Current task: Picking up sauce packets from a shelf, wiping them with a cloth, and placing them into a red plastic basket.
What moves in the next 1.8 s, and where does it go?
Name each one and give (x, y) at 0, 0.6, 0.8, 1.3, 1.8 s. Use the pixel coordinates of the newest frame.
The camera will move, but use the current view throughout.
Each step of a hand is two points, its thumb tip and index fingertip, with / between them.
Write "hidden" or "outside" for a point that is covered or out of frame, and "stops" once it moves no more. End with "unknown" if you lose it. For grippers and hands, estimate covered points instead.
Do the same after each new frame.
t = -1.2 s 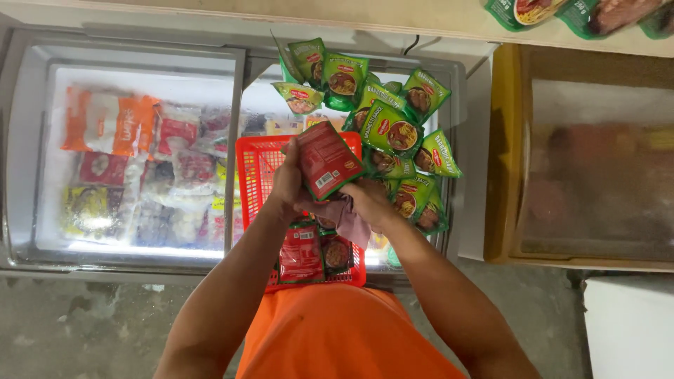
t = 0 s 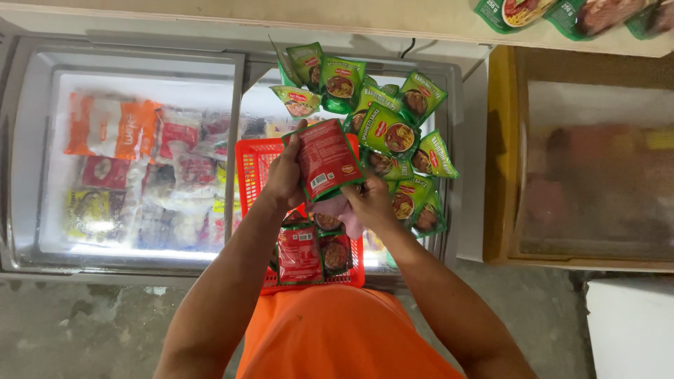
red Korean BBQ sauce packet: (326, 160) (319, 156) (328, 159) (337, 159) (348, 103)
pink cloth: (343, 214) (349, 212) (352, 212) (357, 222) (357, 185)
left hand: (295, 136)/(308, 120) (274, 133)/(301, 121) (290, 129)/(325, 127) (313, 145)/(322, 156) (332, 68)/(339, 72)
right hand: (344, 185)/(342, 170) (359, 180)/(350, 154) (357, 166)/(350, 153) (353, 182)/(339, 189) (362, 142)/(362, 127)

